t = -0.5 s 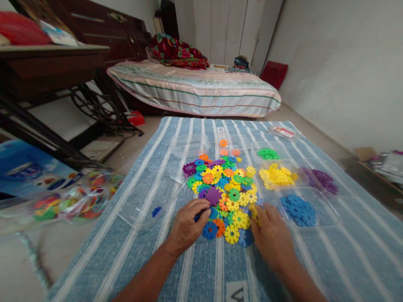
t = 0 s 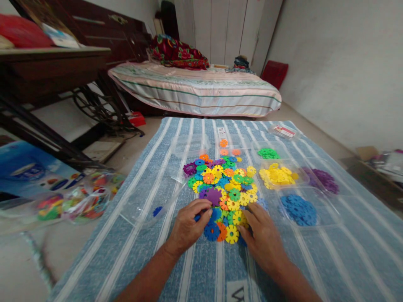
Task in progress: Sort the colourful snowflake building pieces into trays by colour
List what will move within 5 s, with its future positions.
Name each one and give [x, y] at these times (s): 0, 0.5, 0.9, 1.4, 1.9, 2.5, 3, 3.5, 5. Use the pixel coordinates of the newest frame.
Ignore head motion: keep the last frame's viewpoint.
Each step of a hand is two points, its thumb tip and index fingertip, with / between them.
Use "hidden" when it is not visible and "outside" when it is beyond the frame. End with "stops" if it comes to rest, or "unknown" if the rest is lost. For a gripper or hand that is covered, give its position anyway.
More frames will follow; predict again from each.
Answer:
large purple snowflake piece: [213, 197] [213, 197] [213, 197] [213, 199] [266, 182] hidden hidden hidden hidden
yellow snowflake piece: [246, 220] [262, 197] hidden hidden hidden hidden hidden hidden hidden
left hand: [210, 211]/[213, 210] [203, 205]/[205, 202] [209, 210]/[209, 196] [205, 210]/[209, 196] [205, 207]/[206, 193] [202, 204]/[198, 192] [210, 195]/[198, 185] [224, 202]/[216, 187] [218, 159]/[207, 160]
right hand: [242, 224]/[241, 213] [269, 201]/[266, 199] [242, 221]/[238, 215] [214, 206]/[217, 192] [265, 191]/[272, 179] [249, 209]/[249, 196] [241, 200]/[247, 187] [243, 200]/[243, 192] [242, 197]/[241, 191]

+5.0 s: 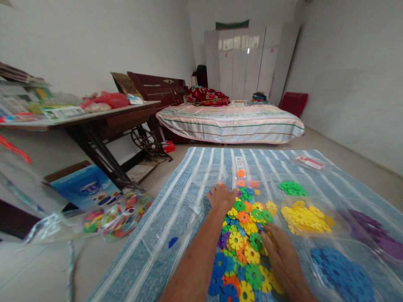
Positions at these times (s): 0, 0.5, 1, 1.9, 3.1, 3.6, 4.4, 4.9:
bunch of purple snowflake pieces: hidden hidden hidden [227, 216] [229, 236] [237, 257] [264, 242] [264, 242]
left hand: [237, 189]/[226, 189] [246, 199]/[236, 197] [243, 195]/[233, 197] [231, 217]/[227, 207] [227, 233]/[232, 227] [234, 239]/[239, 229] [225, 225]/[220, 213] [226, 232]/[227, 218]
right hand: [263, 238]/[262, 230] [263, 237]/[263, 230] [262, 237]/[262, 230] [265, 238]/[263, 235] [266, 240]/[264, 237] [246, 282]/[244, 257] [264, 254]/[259, 241] [264, 253]/[260, 245]

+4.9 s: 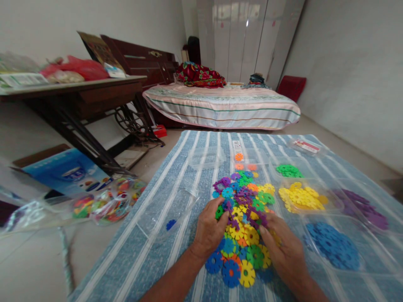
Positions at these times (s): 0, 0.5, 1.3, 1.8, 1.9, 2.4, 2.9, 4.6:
small bunch of purple snowflake pieces: hidden hidden [229, 220] [226, 220] [226, 219] [220, 214] [217, 209] [222, 223]
left hand: [224, 213]/[225, 201] [224, 216]/[228, 201] [234, 222]/[234, 205] [230, 222]/[231, 203] [230, 222]/[230, 202] [225, 213]/[224, 199] [220, 210]/[221, 197] [219, 202]/[219, 195]

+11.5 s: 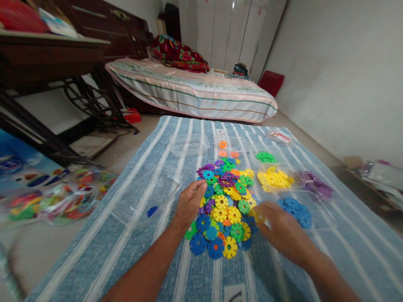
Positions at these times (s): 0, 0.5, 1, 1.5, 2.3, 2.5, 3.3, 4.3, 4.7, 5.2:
yellow snowflake piece: [257, 215] [246, 197] [246, 201] [260, 177] hidden hidden hidden hidden hidden hidden
green snowflake piece: hidden hidden hidden [241, 189] [242, 190] [241, 189] [247, 183] [246, 179] [260, 154] hidden
right hand: [264, 217]/[253, 211] [245, 211]/[241, 206] [248, 207]/[241, 204] [254, 174]/[252, 171] [243, 191]/[240, 195] [241, 191]/[240, 193] [249, 185]/[245, 177] [250, 184]/[245, 179] [257, 158]/[260, 154] [241, 179]/[241, 178]

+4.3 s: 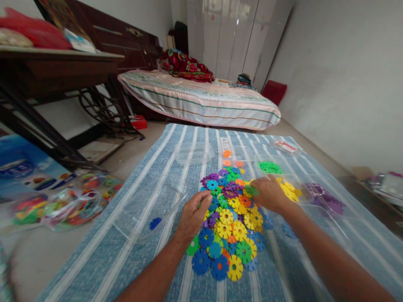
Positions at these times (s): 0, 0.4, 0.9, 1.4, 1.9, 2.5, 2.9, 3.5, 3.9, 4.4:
green snowflake piece: [252, 190] [267, 165] hidden hidden hidden hidden hidden hidden hidden hidden
green snowflake piece: hidden [249, 190] [248, 187] [266, 165] hidden hidden hidden hidden hidden hidden
orange snowflake piece: [245, 201] [245, 201] [245, 201] [245, 201] [243, 203] [245, 209] [246, 209] [247, 200] [231, 158] [231, 158]
right hand: [256, 195]/[251, 189] [264, 168]/[266, 164] [247, 189]/[247, 188] [262, 170]/[263, 167] [245, 203]/[245, 206] [245, 208]/[245, 212] [247, 213]/[240, 205] [246, 199]/[242, 198] [240, 154]/[240, 157] [245, 201]/[241, 199]

